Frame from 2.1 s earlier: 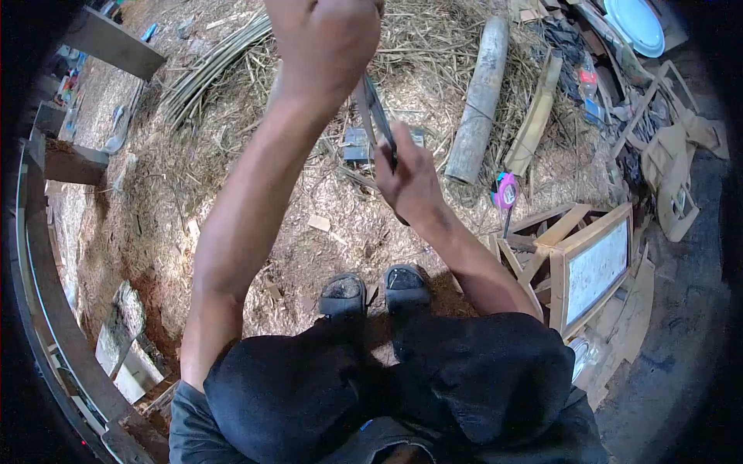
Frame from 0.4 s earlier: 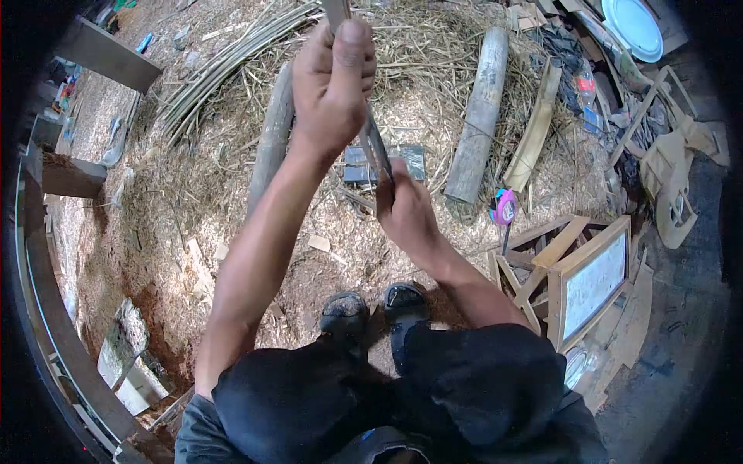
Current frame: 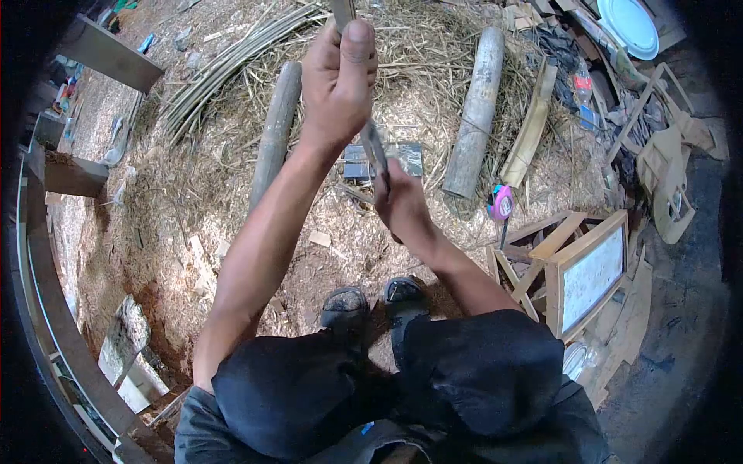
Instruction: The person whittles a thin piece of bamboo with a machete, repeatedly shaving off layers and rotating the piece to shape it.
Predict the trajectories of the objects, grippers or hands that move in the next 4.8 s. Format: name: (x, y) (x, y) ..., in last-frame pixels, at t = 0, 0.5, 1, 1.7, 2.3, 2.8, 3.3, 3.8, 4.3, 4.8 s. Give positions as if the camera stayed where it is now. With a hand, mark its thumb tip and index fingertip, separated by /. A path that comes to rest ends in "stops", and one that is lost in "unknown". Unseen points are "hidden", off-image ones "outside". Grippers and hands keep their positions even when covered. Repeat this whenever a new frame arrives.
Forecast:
machete with black handle: (376, 151) (377, 162) (384, 165) (380, 165) (385, 151) (381, 123) (368, 132) (370, 134) (386, 165) (406, 137)
thin bamboo strip: (359, 99) (355, 106) (362, 116) (362, 106) (359, 99) (358, 100) (326, 103) (336, 113) (310, 114) (276, 198)
left hand: (353, 24)/(370, 45) (351, 34)/(363, 57) (354, 35)/(367, 57) (352, 40)/(375, 53) (343, 38)/(384, 42) (347, 76)/(361, 107) (323, 104)/(347, 121) (338, 120)/(355, 135) (309, 119)/(332, 132) (248, 197)/(279, 215)
right hand: (380, 172)/(382, 169) (386, 179)/(386, 192) (388, 189)/(390, 188) (389, 194)/(391, 199) (396, 185)/(398, 191) (386, 175)/(381, 171) (381, 184)/(380, 182) (381, 190)/(379, 191) (391, 191)/(391, 202) (384, 146)/(383, 158)

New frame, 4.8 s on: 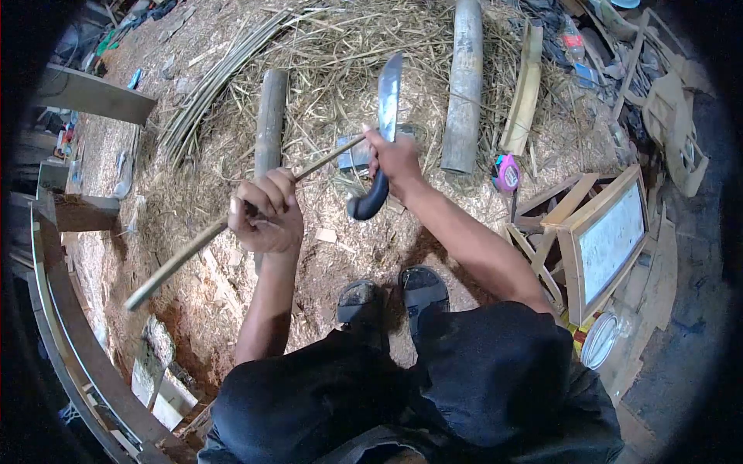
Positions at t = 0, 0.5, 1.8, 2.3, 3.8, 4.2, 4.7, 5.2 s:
machete with black handle: (388, 119) (428, 77) (337, 163) (341, 158) (347, 153) (360, 134) (371, 116) (356, 171)
thin bamboo strip: (261, 200) (335, 172) (334, 196) (334, 191) (341, 199) (348, 201) (340, 193) (353, 191)
left hand: (227, 201)/(261, 214) (303, 194)/(334, 187) (335, 183)/(339, 185) (332, 183)/(347, 168) (334, 186)/(346, 164) (343, 201)/(356, 173) (337, 192)/(349, 169) (347, 186)/(360, 169)
right hand: (366, 132)/(369, 144) (402, 93)/(403, 106) (382, 165)/(386, 161) (380, 153)/(387, 149) (387, 167)/(396, 168) (395, 156)/(404, 159) (405, 131)/(416, 127) (392, 178)/(403, 177)

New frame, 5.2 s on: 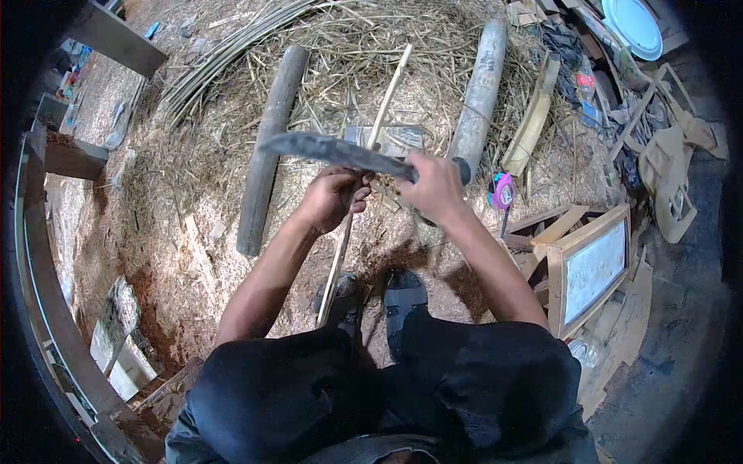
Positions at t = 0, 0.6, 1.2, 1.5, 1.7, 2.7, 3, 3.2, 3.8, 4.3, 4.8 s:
machete with black handle: (366, 159) (369, 128) (406, 84) (442, 66) (393, 95) (386, 106) (405, 93) (372, 133) (359, 149) (339, 173) (340, 177)
thin bamboo strip: (361, 177) (357, 181) (357, 180) (364, 188) (358, 178) (347, 186) (350, 188) (352, 183) (354, 185) (352, 191) (352, 192)
left hand: (357, 171)/(371, 157) (361, 170)/(374, 156) (360, 177)/(372, 158) (361, 192)/(371, 173) (359, 174)/(366, 151) (350, 178)/(361, 158) (347, 188)/(360, 166) (349, 181)/(359, 159) (352, 175)/(368, 170) (363, 192)/(365, 171) (372, 191)/(373, 182)
right hand: (400, 172)/(411, 173) (409, 140)/(409, 141) (431, 122)/(435, 124) (446, 105)/(451, 112) (418, 125)/(429, 138) (415, 134)/(423, 139) (428, 132)/(434, 132) (412, 149)/(415, 148) (397, 173)/(406, 171) (391, 187)/(394, 177) (386, 186)/(393, 177)

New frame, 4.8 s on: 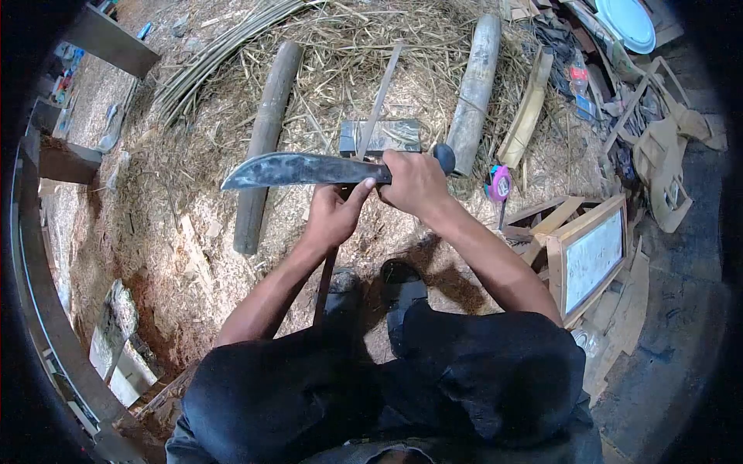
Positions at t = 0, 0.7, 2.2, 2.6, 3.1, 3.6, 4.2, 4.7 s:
machete with black handle: (339, 171) (418, 71) (426, 50) (399, 51) (409, 37) (414, 28) (420, 26) (415, 54)
thin bamboo strip: (352, 186) (357, 190) (365, 56) (350, 56) (366, 22) (387, 10) (393, 22) (401, 24)
left hand: (372, 183)/(372, 175) (364, 198)/(366, 185) (369, 54)/(385, 45) (350, 54)/(365, 45) outside (393, 1)/outside outside outside
right hand: (385, 179)/(392, 170) (441, 113)/(447, 117) (384, 107)/(388, 101) (361, 95)/(358, 88) (370, 81)/(369, 78) (415, 80)/(410, 75) (425, 71)/(415, 39) (424, 87)/(422, 54)

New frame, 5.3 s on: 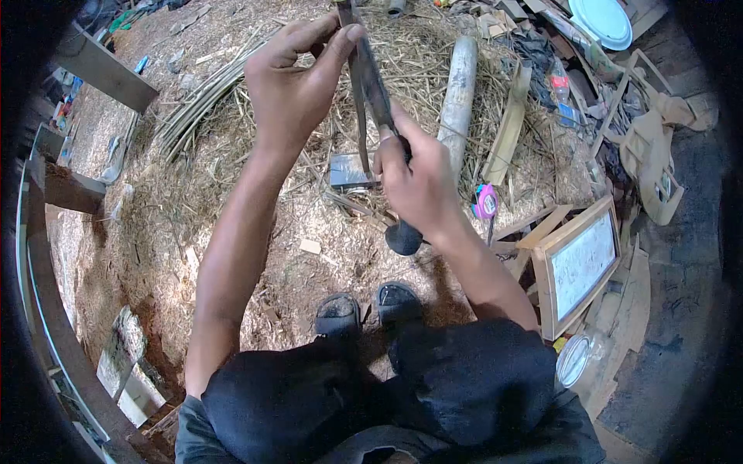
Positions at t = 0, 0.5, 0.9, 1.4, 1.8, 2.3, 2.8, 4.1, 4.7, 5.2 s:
machete with black handle: (377, 102) (374, 148) (372, 155) (376, 167) (381, 166) (382, 107) (367, 139) (357, 141) (357, 128) (361, 156)
thin bamboo strip: (356, 84) (353, 74) (348, 81) (358, 91) (348, 96) (355, 93) (341, 95) (330, 96) (335, 102) (335, 92)
left hand: (355, 36)/(347, 16) (353, 31)/(345, 15) (339, 24)/(332, 10) (346, 31)/(342, 15) (325, 21)/(324, 10) (349, 38)/(344, 30) (338, 42)/(330, 32) (320, 40)/(314, 33) (326, 50)/(323, 35) (342, 57)/(335, 39)
right hand: (385, 139)/(389, 107) (379, 172)/(380, 146) (380, 186)/(382, 158) (383, 194)/(380, 185) (393, 174)/(386, 185) (385, 145)/(386, 108) (375, 167)/(376, 133) (367, 175)/(371, 141) (370, 174)/(372, 140) (370, 184)/(372, 151)

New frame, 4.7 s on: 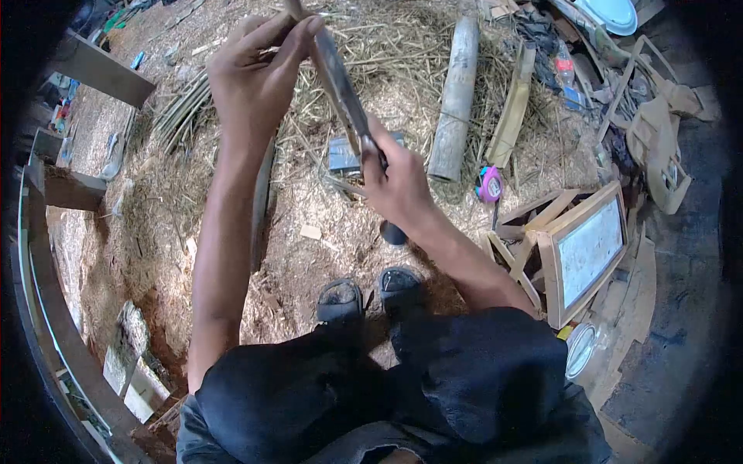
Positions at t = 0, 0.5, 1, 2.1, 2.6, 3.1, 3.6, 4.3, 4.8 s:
machete with black handle: (352, 108) (358, 137) (362, 145) (363, 159) (356, 143) (343, 108) (358, 148) (346, 127) (358, 152)
thin bamboo strip: (324, 79) (322, 68) (329, 80) (325, 83) (322, 85) (312, 81) (316, 86) (306, 89) (314, 88)
left hand: (312, 26)/(308, 11) (328, 32)/(321, 14) (340, 49)/(334, 27) (320, 36)/(313, 18) (305, 36)/(300, 20) (297, 49)/(293, 31) (309, 47)/(307, 32) (297, 41)/(289, 31) (312, 43)/(304, 30)
right hand: (366, 155)/(368, 120) (368, 166)/(369, 132) (372, 178)/(373, 146) (367, 186)/(364, 173) (362, 176)/(362, 151) (355, 155)/(355, 114) (368, 180)/(366, 156) (355, 165)/(357, 134) (365, 187)/(351, 182)

